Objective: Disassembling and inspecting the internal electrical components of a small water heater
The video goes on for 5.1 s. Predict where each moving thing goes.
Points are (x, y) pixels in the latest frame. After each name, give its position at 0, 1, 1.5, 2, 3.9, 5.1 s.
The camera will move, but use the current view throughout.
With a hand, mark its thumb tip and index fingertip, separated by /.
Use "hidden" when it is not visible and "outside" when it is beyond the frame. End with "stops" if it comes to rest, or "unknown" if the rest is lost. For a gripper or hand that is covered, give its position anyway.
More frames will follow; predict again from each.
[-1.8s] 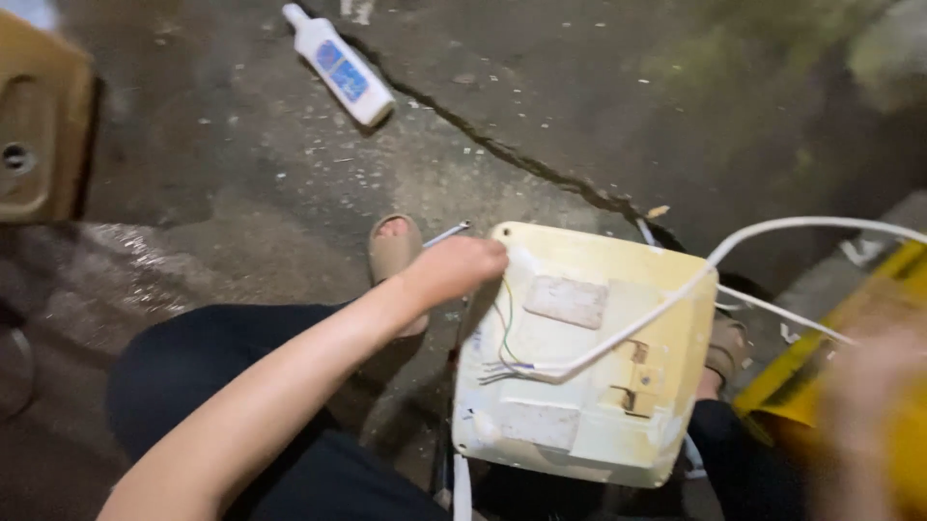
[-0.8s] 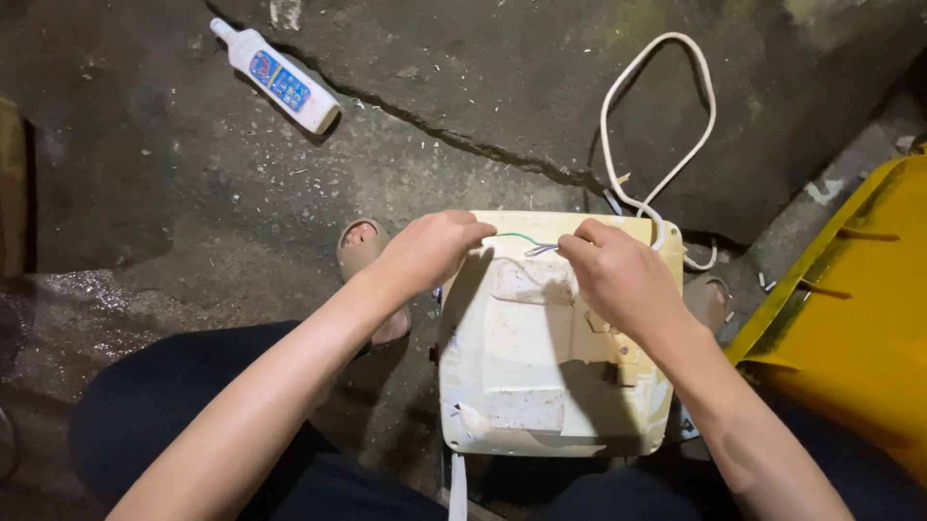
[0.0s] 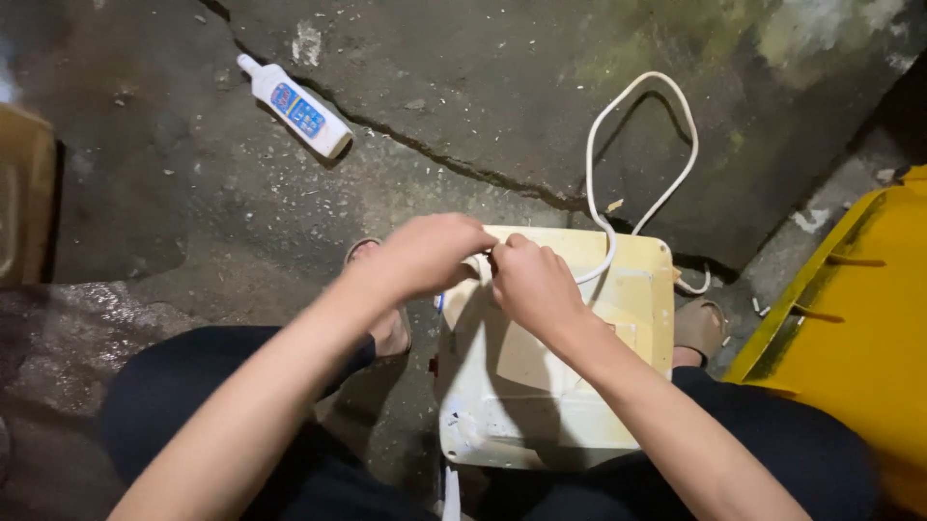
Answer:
white power cord: (645, 77) (693, 275) (652, 359) (638, 372) (538, 436) (541, 352)
left hand: (462, 266)/(479, 251) (453, 241)/(459, 226) (438, 253)/(442, 246) (449, 250)/(453, 240) (447, 260)/(447, 250) (454, 251)/(450, 251)
right hand: (505, 270)/(506, 270) (767, 333)/(763, 295) (717, 392)/(693, 422) (696, 404)/(678, 412) (572, 487)/(565, 458) (554, 374)/(560, 356)

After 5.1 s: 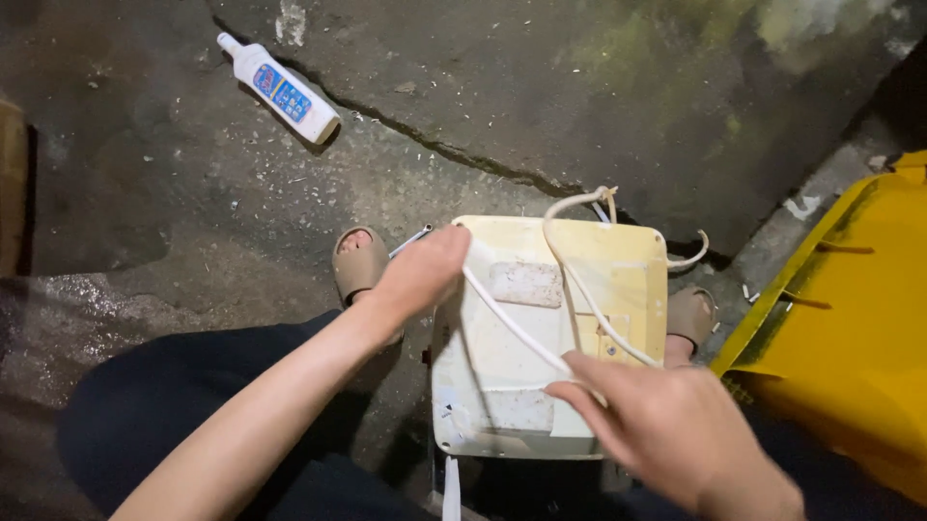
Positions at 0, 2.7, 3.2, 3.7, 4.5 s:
white power cord: (550, 359) (749, 300) (755, 331) (711, 302) (647, 342)
left hand: (456, 248)/(452, 248) (453, 237)/(463, 234) (485, 239)/(490, 236) (467, 222)/(478, 219) (485, 200)/(502, 224)

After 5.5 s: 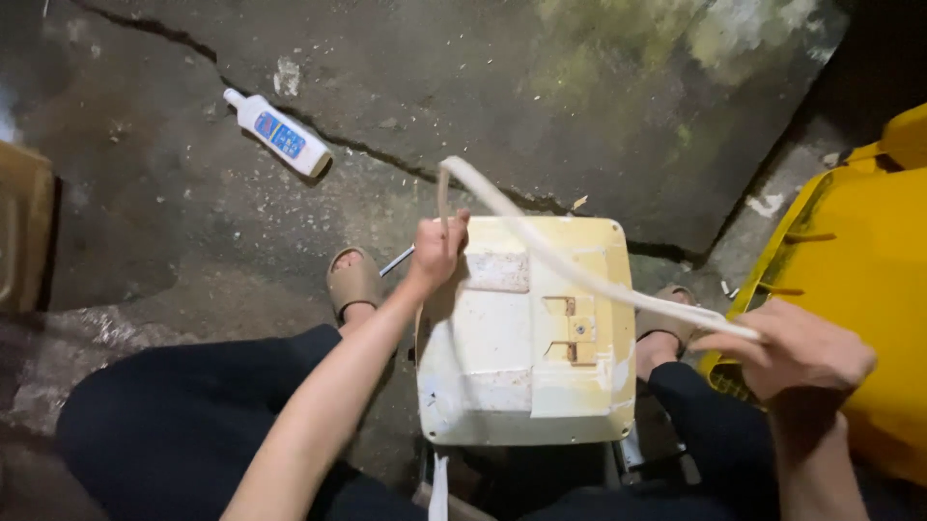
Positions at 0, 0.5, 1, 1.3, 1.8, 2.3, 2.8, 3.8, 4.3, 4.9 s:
cream-colored small water heater: (526, 331) (526, 331) (526, 331) (521, 330) (542, 348) (576, 373) (585, 367) (601, 350) stops
white power cord: (587, 279) (557, 261) (558, 157) (569, 150) (686, 137) (825, 109) outside outside outside (917, 292)
left hand: (431, 214)/(440, 207) (417, 195)/(422, 236) (391, 281)/(399, 288) (398, 285)/(408, 289) (431, 303)/(431, 299) (516, 325)/(512, 317) (571, 324)/(560, 323) (620, 331)/(606, 329) (622, 329)/(611, 321) (624, 328)/(613, 323)
right hand: (694, 330)/(720, 325) (665, 316)/(675, 311) (696, 295)/(697, 287) (706, 299)/(706, 289) (786, 313)/(797, 292) (843, 177)/(834, 145) (761, 290)/(732, 265) (731, 291)/(749, 292) (749, 266)/(739, 266) (713, 272)/(703, 257)

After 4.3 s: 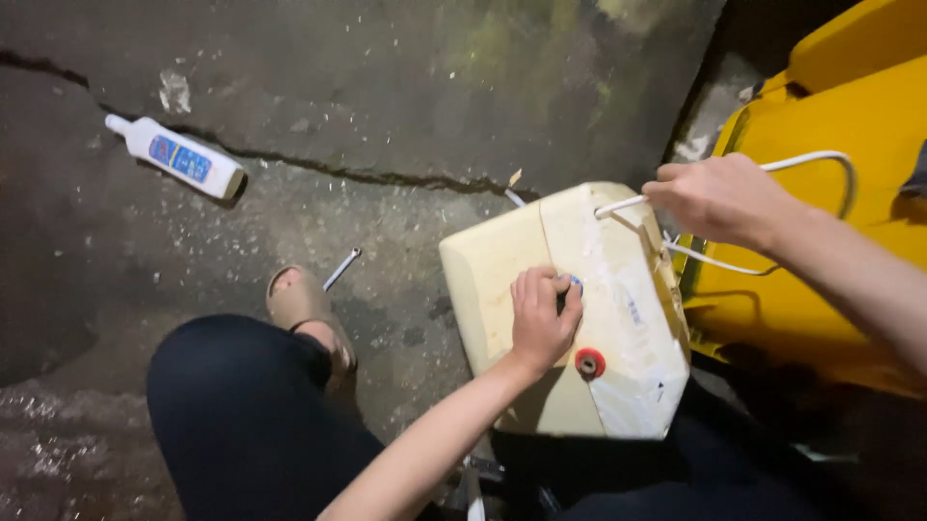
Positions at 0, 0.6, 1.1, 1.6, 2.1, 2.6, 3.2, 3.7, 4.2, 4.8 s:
white power cord: (826, 156) (822, 188) (742, 282) (720, 307) (753, 301) (783, 223) (747, 281) (732, 146) (720, 154) (734, 138)
right hand: (676, 199)/(668, 201) (647, 212)/(635, 201) (638, 197)/(640, 214) (634, 202)/(637, 220) (636, 201)/(634, 219) (649, 205)/(637, 200) (620, 203)/(622, 206) (618, 216)/(600, 205) (659, 201)/(651, 202) (624, 212)/(652, 209)

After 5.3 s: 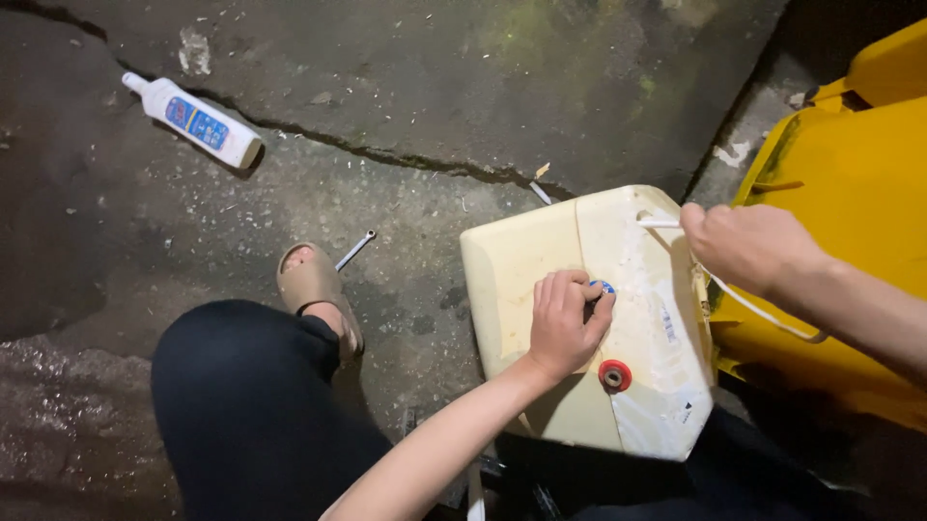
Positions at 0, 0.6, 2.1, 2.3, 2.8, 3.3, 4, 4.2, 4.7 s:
cream-colored small water heater: (592, 321) (587, 324) (621, 280) (598, 246) (535, 221) (570, 202) (573, 188) (568, 197) (570, 217)
white power cord: (768, 316) (812, 285) (896, 128) (896, 128) (896, 128) (896, 128) (785, 78) (760, 101) (715, 156)
left hand: (608, 296)/(594, 293) (609, 293)/(594, 289) (477, 249)/(473, 249) (451, 254)/(447, 255) (426, 320)/(424, 331) (458, 276)/(453, 301) (475, 239)/(474, 269) (479, 251)/(477, 282) (461, 182)/(461, 214)
right hand: (702, 237)/(720, 233) (742, 213)/(739, 221) (671, 362)/(695, 366) (669, 301)/(695, 304) (656, 314)/(613, 325) (701, 302)/(625, 308) (583, 274)/(630, 290) (591, 279)/(630, 292) (618, 262)/(664, 281)

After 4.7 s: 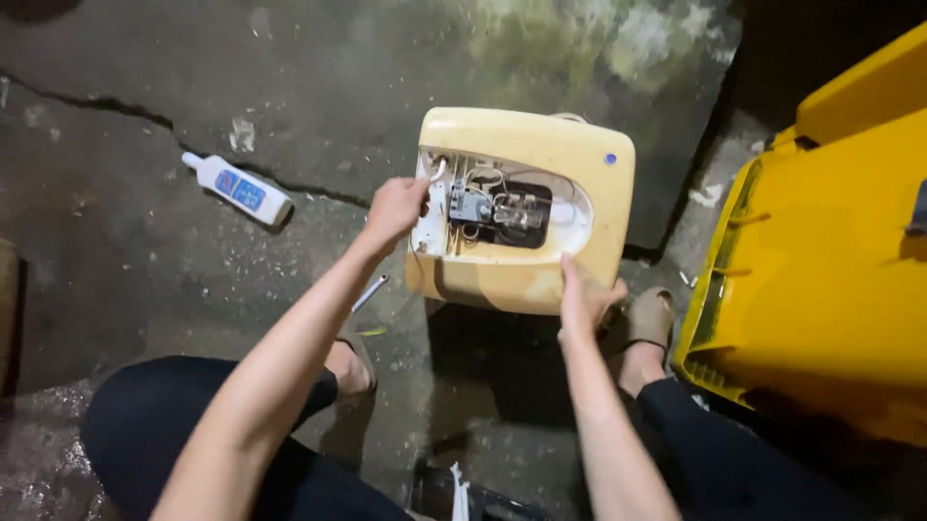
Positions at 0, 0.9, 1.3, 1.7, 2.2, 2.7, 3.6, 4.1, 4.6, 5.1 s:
cream-colored small water heater: (521, 211) (534, 205) (549, 217) (539, 243) (541, 259) (535, 268) (526, 262) (518, 252) (519, 254) (511, 259)
white power cord: (571, 117) (548, 123) (548, 123) (548, 123) (548, 123) (548, 123) (517, 105) (539, 107) (525, 103) (508, 103)
left hand: (428, 179)/(430, 205) (436, 282)/(413, 247) (461, 272)/(431, 223) (468, 339)/(435, 309) (462, 316)/(424, 295) (436, 297)/(423, 313) (441, 249)/(434, 240) (436, 239)/(434, 228) (437, 238)/(436, 242) (438, 237)/(434, 245)
right hand: (568, 253)/(615, 274) (564, 260)/(624, 269) (578, 277)/(628, 285) (586, 275)/(642, 267) (585, 307)/(638, 313) (585, 288)/(640, 278) (596, 274)/(626, 274) (585, 230)/(605, 203) (544, 220)/(534, 170) (506, 163)/(530, 174)

